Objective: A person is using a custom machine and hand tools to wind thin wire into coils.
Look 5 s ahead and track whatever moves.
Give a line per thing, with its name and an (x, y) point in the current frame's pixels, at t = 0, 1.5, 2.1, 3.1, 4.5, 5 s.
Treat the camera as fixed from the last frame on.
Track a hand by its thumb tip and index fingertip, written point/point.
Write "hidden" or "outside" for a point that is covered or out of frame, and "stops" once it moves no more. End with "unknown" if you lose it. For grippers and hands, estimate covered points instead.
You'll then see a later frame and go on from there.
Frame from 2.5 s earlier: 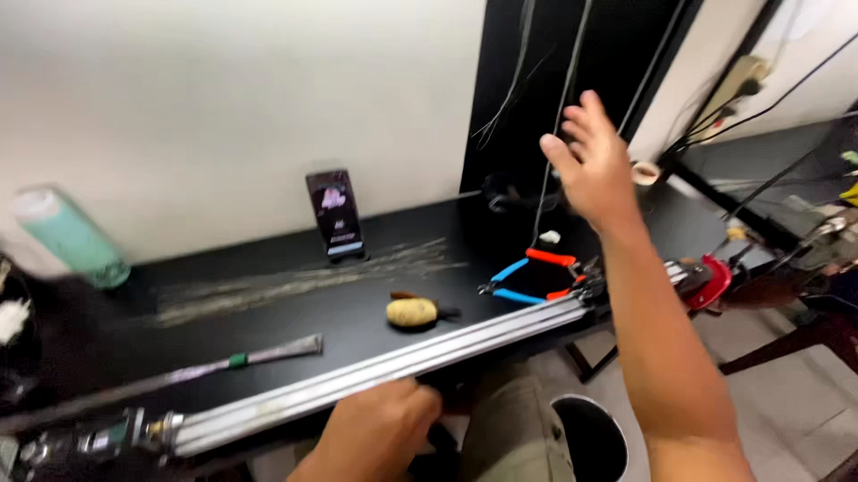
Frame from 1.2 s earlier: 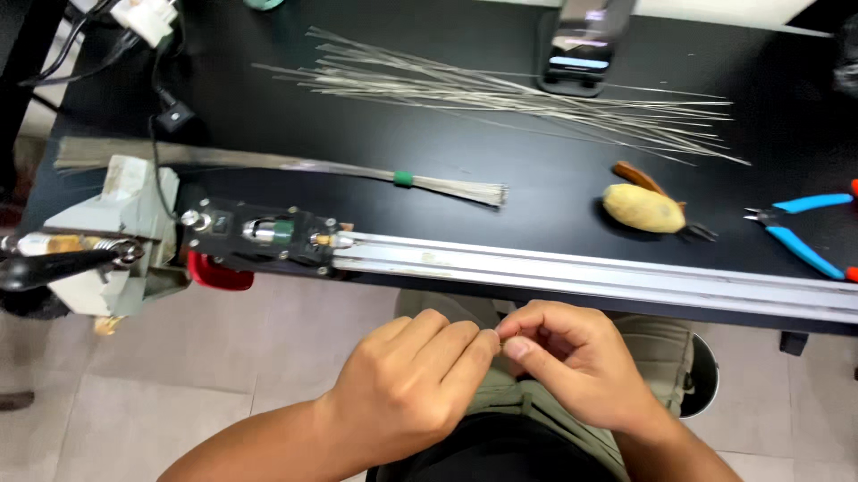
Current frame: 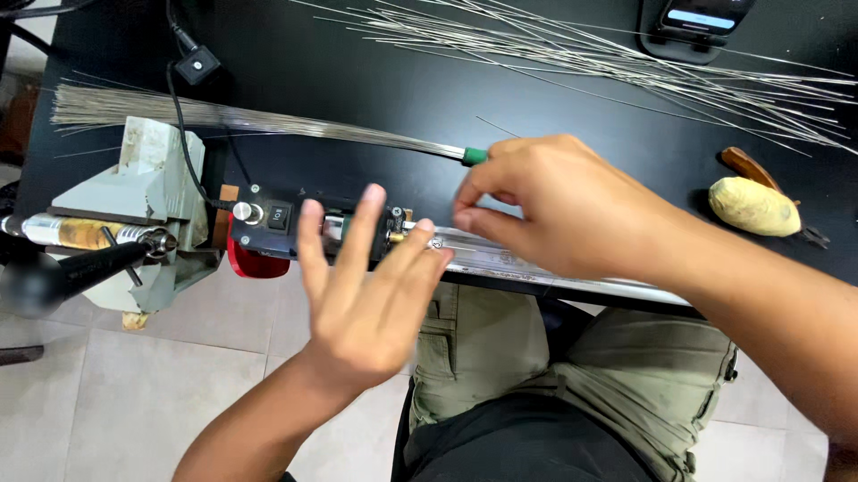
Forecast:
thin winding wire strand: (449, 238) (437, 308) (432, 303) (444, 261) (464, 263) (480, 264)
left hand: (449, 254)/(432, 262) (431, 360)/(435, 354) (440, 416)/(432, 394) (827, 300)/(832, 333) outside outside
right hand: (462, 220)/(462, 224) (459, 307)/(449, 287) (434, 280)/(434, 279) (438, 309)/(437, 305) (465, 309)/(463, 305) (475, 311)/(474, 305)

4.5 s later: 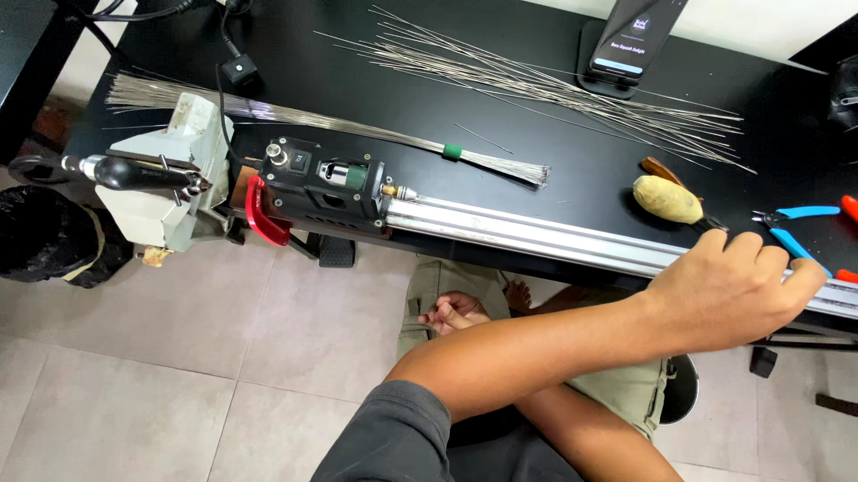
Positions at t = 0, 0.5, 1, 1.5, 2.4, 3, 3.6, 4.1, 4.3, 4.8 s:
thin winding wire strand: (442, 265) (457, 265) (466, 267) (477, 268) (494, 272) (505, 274) (509, 278) (517, 280) stops
left hand: (764, 266)/(776, 288) (776, 270)/(786, 290) (778, 272)/(796, 283) (795, 270)/(799, 284) (791, 281)/(806, 291) (792, 284)/(809, 294) (801, 289)/(815, 297) (803, 289)/(819, 296) (798, 289)/(818, 295) (805, 285)/(824, 288)
right hand: (442, 307)/(440, 303) (451, 309)/(451, 302) (461, 309)/(459, 305) (470, 309)/(471, 302) (487, 312)/(489, 305) (497, 318)/(499, 310) (502, 320)/(501, 319) (514, 322)/(514, 315) (515, 324)/(515, 317) (558, 335)/(559, 328)

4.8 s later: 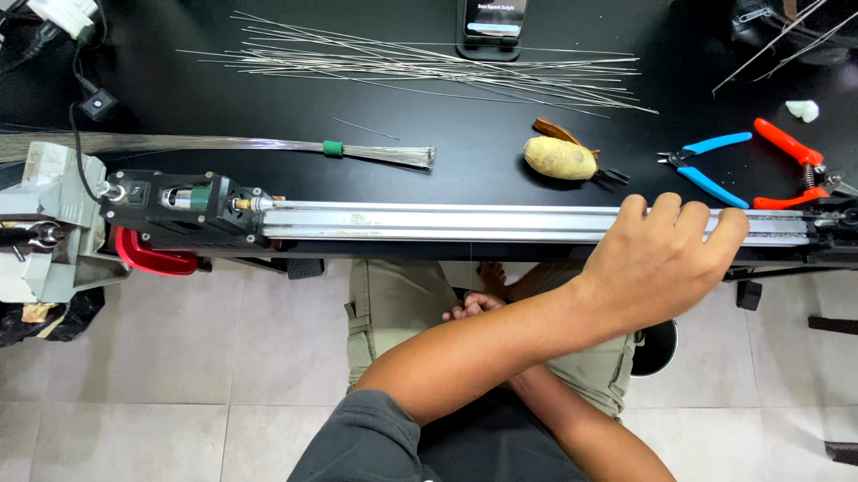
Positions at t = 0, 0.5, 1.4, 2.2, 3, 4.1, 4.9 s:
thin winding wire strand: (471, 265) (477, 263) (491, 263) (504, 260) (517, 257) (535, 254) (548, 254)
left hand: (700, 225)/(717, 225) (702, 228)/(718, 228) (699, 226)/(716, 238) (711, 224)/(720, 234) (732, 245)/(745, 219) (757, 243)/(763, 219) (774, 244)/(773, 224)
right hand: (515, 310)/(515, 303) (525, 318)/(525, 312) (535, 328)/(535, 322) (544, 338)/(545, 331) (556, 340)/(557, 333) (568, 335)/(570, 330) (575, 336)/(579, 331)

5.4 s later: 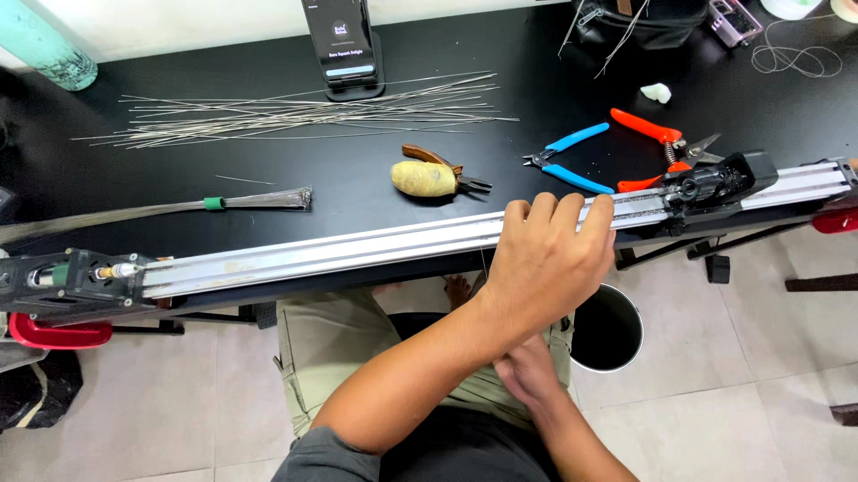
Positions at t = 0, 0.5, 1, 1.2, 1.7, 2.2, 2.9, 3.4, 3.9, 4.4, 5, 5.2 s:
thin winding wire strand: (483, 262) hidden hidden hidden hidden (521, 283) (526, 281) (533, 280) (544, 280) (550, 278) (559, 276) (564, 275)
left hand: (601, 228)/(601, 213) (610, 234)/(612, 214) (618, 228)/(614, 217) (621, 230)/(618, 218) (552, 261)/(562, 203) (506, 241)/(502, 225) (522, 238)/(519, 217) (531, 236)/(528, 213) (519, 231)/(526, 216) (547, 229)/(555, 210) (570, 229)/(579, 207) (580, 229)/(587, 206)
right hand: (492, 326)/(495, 320) (501, 336)/(505, 330) (515, 338)/(518, 339) (519, 337)/(522, 338) (526, 336)/(523, 335) (530, 332)/(527, 336) (535, 331)/(532, 332) (547, 325)/(546, 329) (556, 325)/(554, 329) (566, 326)/(565, 330) (572, 327)/(571, 330) (577, 328)/(577, 331)

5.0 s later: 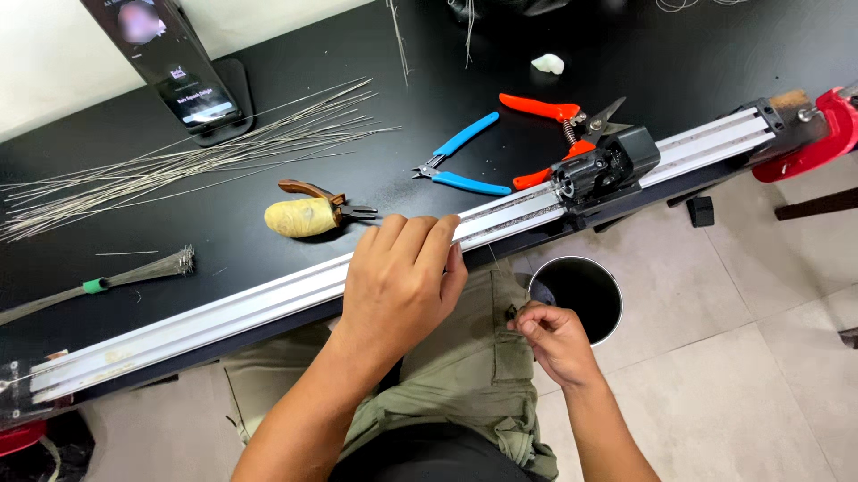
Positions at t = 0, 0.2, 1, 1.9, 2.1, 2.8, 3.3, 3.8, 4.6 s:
pliers with yellow padded handle: (307, 216) (307, 216) (307, 216) (319, 216) (314, 211) (412, 336) (401, 301) stops
thin winding wire strand: (499, 270) (504, 269) (522, 271) (542, 270) (549, 273) hidden hidden hidden hidden
left hand: (451, 246)/(454, 221) (460, 244)/(461, 218) (478, 238)/(483, 207) (311, 251)/(339, 190) (302, 235)/(317, 199) (445, 349)/(439, 297) (433, 306)/(424, 275) (440, 298)/(416, 281) (439, 297)/(417, 283)
right hand: (520, 322)/(519, 325) (524, 322)/(525, 325) (541, 316)/(540, 318) (553, 323)/(552, 321) (561, 325)/(561, 322) (602, 206)/(614, 202) (568, 172)/(562, 193) (563, 204)/(572, 203) (557, 201)/(565, 199)

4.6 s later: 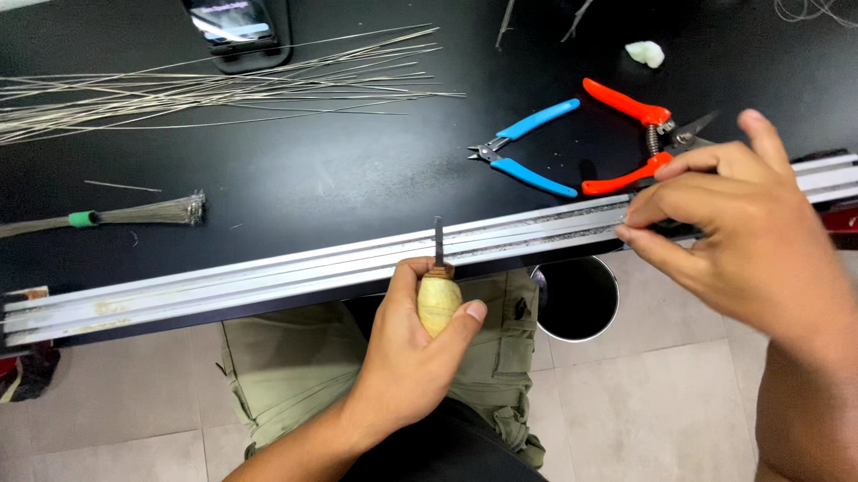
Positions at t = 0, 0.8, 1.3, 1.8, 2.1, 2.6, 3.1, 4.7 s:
pliers with yellow padded handle: (438, 297) (437, 296) (456, 345) (439, 322) (421, 312) (437, 302) (448, 301) (291, 169)
blue-handled flush cutters: (520, 149) (520, 149) (520, 149) (520, 149) (520, 149) (520, 149) (520, 149) (79, 189)
left hand: (476, 305)/(451, 281) (481, 318)/(451, 289) (439, 401)/(433, 314) outside outside outside outside (43, 321)/(63, 314)
right hand: (625, 223)/(635, 224) (615, 246)/(627, 208) (453, 373)/(459, 304) (397, 348)/(399, 279) (372, 336)/(384, 268) (380, 330)/(398, 261) (385, 326)/(405, 257) (253, 230)/(159, 175)

